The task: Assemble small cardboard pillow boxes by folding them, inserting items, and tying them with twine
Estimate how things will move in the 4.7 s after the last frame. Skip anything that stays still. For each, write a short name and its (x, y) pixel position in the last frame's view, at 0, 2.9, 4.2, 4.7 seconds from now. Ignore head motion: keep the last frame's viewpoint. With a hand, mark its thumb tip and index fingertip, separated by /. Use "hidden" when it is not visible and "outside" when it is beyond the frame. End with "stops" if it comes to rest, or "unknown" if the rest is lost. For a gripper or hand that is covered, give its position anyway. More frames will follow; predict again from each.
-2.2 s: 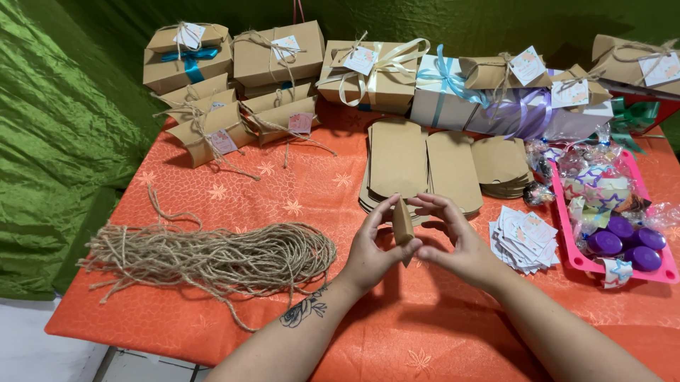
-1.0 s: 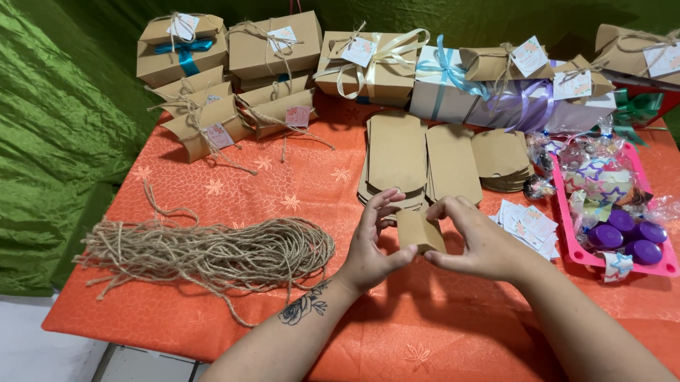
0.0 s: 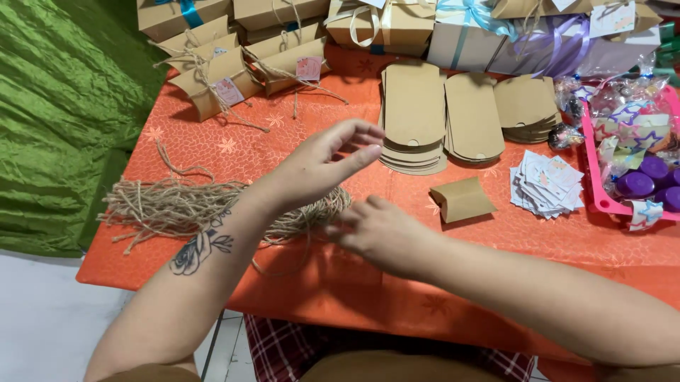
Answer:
single length of jute twine: hidden (571, 93) (537, 100) (511, 117)
left hand: (379, 151)/(388, 138) (293, 158)/(293, 151) (508, 160)/(531, 152) (477, 167)/(490, 185)
right hand: (352, 245)/(338, 231) outside outside outside

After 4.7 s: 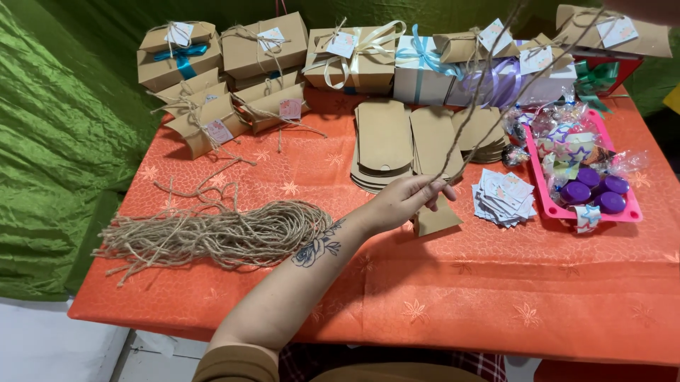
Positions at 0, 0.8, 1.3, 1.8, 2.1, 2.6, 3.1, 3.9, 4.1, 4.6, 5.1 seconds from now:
small kraft pillow box: (437, 219) (437, 219) (437, 219) (437, 219) (437, 219) (432, 221) (423, 213) (416, 209) (416, 208) (414, 202) (414, 200)
single length of jute twine: (457, 138) (433, 202) (437, 196) (422, 195) (407, 233) (408, 237) (407, 241) (403, 237) (404, 234) (418, 220) (412, 232)
left hand: (439, 182)/(453, 197) (427, 215)/(429, 177) (398, 193)/(407, 196) (393, 204)/(397, 199) (396, 214)/(397, 212) (420, 242)/(397, 220) (409, 226)/(392, 220) (401, 215)/(393, 201) (400, 207)/(409, 206) (416, 212)/(419, 202) (417, 215)/(417, 203)
right hand: (478, 28)/(498, 40) (421, 182)/(424, 175) (484, 209)/(471, 208) (452, 191)/(454, 186) (458, 205)/(458, 204) (454, 220)/(463, 221) (444, 214)/(449, 214) (432, 206)/(443, 213) (434, 204)/(435, 214) (427, 220)/(422, 218) (418, 215)/(414, 217)

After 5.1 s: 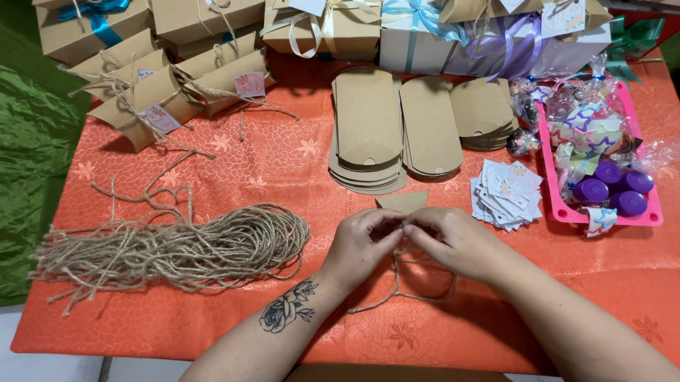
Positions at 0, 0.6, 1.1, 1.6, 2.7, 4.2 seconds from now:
small kraft pillow box: (402, 208) (403, 213) (401, 214) (402, 215) (396, 215) (395, 226)
single length of jute twine: (399, 250) (405, 220) (404, 214) (402, 213) (395, 222) (400, 225)
left hand: (405, 230)/(405, 215) (394, 223)/(399, 210) (391, 223)/(395, 209) (389, 222)/(394, 206) (366, 197)/(354, 176) (383, 216)/(368, 221)
right hand: (407, 232)/(401, 229) (418, 227)/(413, 223) (417, 203)/(405, 198) (416, 217)/(414, 212) (413, 220)/(414, 214) (422, 241)/(424, 250)

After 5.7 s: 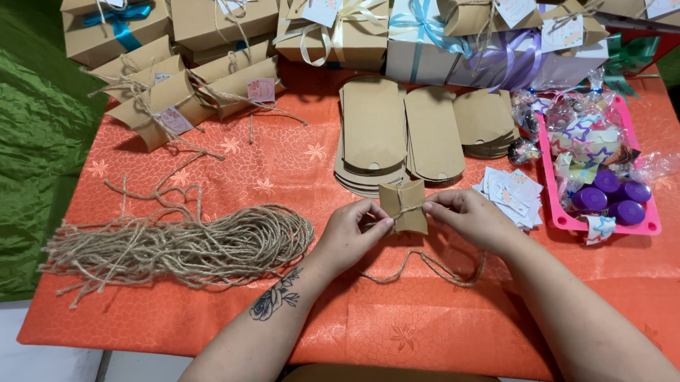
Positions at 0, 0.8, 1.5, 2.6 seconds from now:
left hand: (389, 222)/(387, 218) (375, 205)/(376, 202) (380, 208)/(379, 204) (389, 218)/(389, 219)
right hand: (428, 209)/(418, 214) (433, 199)/(428, 215) (431, 203)/(428, 211) (417, 214)/(396, 198)

